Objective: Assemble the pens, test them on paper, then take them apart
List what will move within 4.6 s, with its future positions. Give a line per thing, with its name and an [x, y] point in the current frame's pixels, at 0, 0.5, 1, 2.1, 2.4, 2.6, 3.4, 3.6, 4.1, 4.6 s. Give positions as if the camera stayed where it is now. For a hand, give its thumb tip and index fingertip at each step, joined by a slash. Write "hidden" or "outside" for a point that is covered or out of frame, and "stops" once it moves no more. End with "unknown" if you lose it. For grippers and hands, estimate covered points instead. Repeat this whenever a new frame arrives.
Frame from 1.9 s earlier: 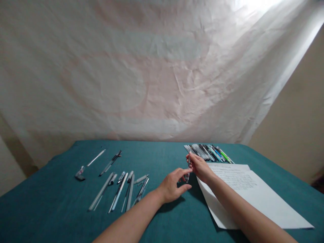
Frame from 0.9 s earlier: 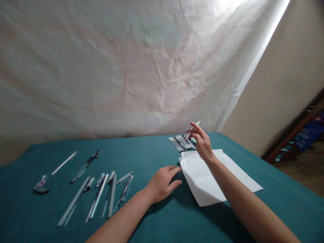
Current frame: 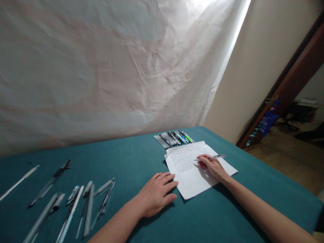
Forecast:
clear retractable pen: [211, 157] [212, 157] [212, 158] [211, 158] [211, 158] [211, 158] [211, 158] [211, 158] [210, 160] [172, 177]
right hand: [202, 158]/[199, 159] [202, 160]/[204, 164] [201, 161]/[203, 164] [201, 161]/[203, 164] [201, 161]/[203, 165] [202, 161]/[203, 164] [201, 160]/[203, 164] [201, 160]/[203, 164] [201, 160]/[199, 159] [168, 166]/[167, 164]

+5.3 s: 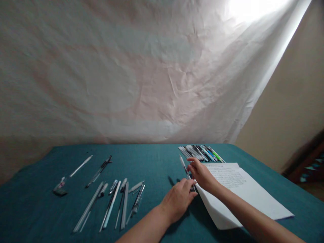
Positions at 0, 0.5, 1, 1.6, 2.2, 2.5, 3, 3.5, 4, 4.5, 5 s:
clear retractable pen: [186, 170] [185, 149] [183, 153] [183, 157] stops
clear pen barrel with clip: [137, 202] [137, 202] [137, 202] [137, 202] [136, 206] [137, 205] [145, 202] [156, 196] [167, 187] [170, 185] [173, 185]
translucent pen grip section: [136, 187] [136, 187] [136, 187] hidden hidden hidden hidden hidden [158, 180] [159, 190] [161, 203]
black ink refill: [141, 195] [141, 195] [141, 195] [141, 195] [141, 195] [142, 197] [151, 193] [159, 190] [165, 184] [166, 191] hidden
left hand: [196, 195]/[197, 186] [195, 194]/[193, 179] [192, 198]/[193, 194] [143, 189]/[144, 185] [134, 196]/[139, 188] [136, 197]/[140, 192] [148, 195]/[151, 189] [152, 193]/[154, 189] [156, 182]/[155, 181] [162, 182]/[158, 179] [167, 199]/[164, 199]
right hand: [190, 167]/[186, 162] [184, 151]/[186, 154] [183, 153]/[184, 151] [167, 182]/[165, 180] [144, 239]/[134, 217] outside/[131, 221] [144, 231]/[137, 215] [156, 213]/[156, 214] [168, 195]/[167, 197] [174, 179]/[167, 180] [173, 181]/[175, 181]

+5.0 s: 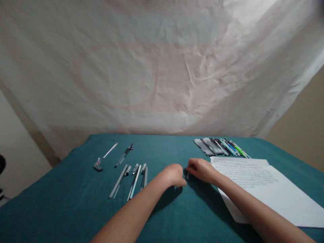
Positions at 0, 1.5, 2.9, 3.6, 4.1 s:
clear pen barrel with clip: [188, 173] [187, 166] [184, 169] [185, 174] [185, 173]
translucent pen grip section: [177, 186] [171, 167] stops
black ink refill: hidden [184, 146] [185, 153] [180, 156] [181, 156]
left hand: [182, 184]/[180, 183] [186, 156]/[185, 154] [179, 148]/[177, 147] [178, 144]/[178, 142] [181, 147]/[181, 144]
right hand: [188, 169]/[190, 169] [187, 162]/[186, 161] [185, 164]/[185, 163] [183, 167]/[184, 168] [184, 166]/[184, 167]

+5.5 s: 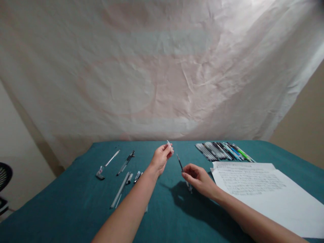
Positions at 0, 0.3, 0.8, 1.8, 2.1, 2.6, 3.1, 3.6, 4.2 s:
clear pen barrel with clip: [187, 183] [187, 183] [188, 183] [192, 171] [191, 170] [193, 167] [193, 168] stops
translucent pen grip section: [170, 146] [171, 145] [174, 147] [181, 153] [180, 154] [180, 157] [178, 160] stops
left hand: [172, 146]/[173, 145] [173, 146]/[173, 145] [175, 147]/[176, 146] [184, 154]/[182, 153] [183, 154]/[182, 153] [183, 157]/[182, 158] [180, 160]/[180, 160] stops
right hand: [184, 175]/[184, 175] [184, 174]/[184, 176] [185, 174]/[185, 175] [189, 166]/[187, 167] [189, 165]/[188, 164] [192, 166]/[188, 165] [191, 169]/[190, 168] [191, 169]/[190, 170] [189, 171]/[189, 166]

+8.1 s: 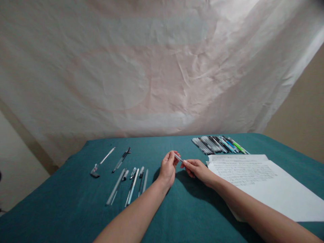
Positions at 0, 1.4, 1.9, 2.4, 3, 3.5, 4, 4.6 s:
clear pen barrel with clip: [185, 163] [193, 169] [192, 168] [192, 167] [190, 167] [190, 166] [199, 169] [286, 169]
translucent pen grip section: [176, 156] [179, 156] [178, 156] [178, 156] [176, 156] [176, 156] [186, 160] [256, 167]
left hand: [173, 153]/[176, 153] [181, 155]/[181, 156] [180, 155]/[180, 155] [179, 155]/[179, 155] [177, 155]/[178, 156] [177, 155]/[178, 156] [184, 158]/[186, 157] [225, 209]/[228, 189]

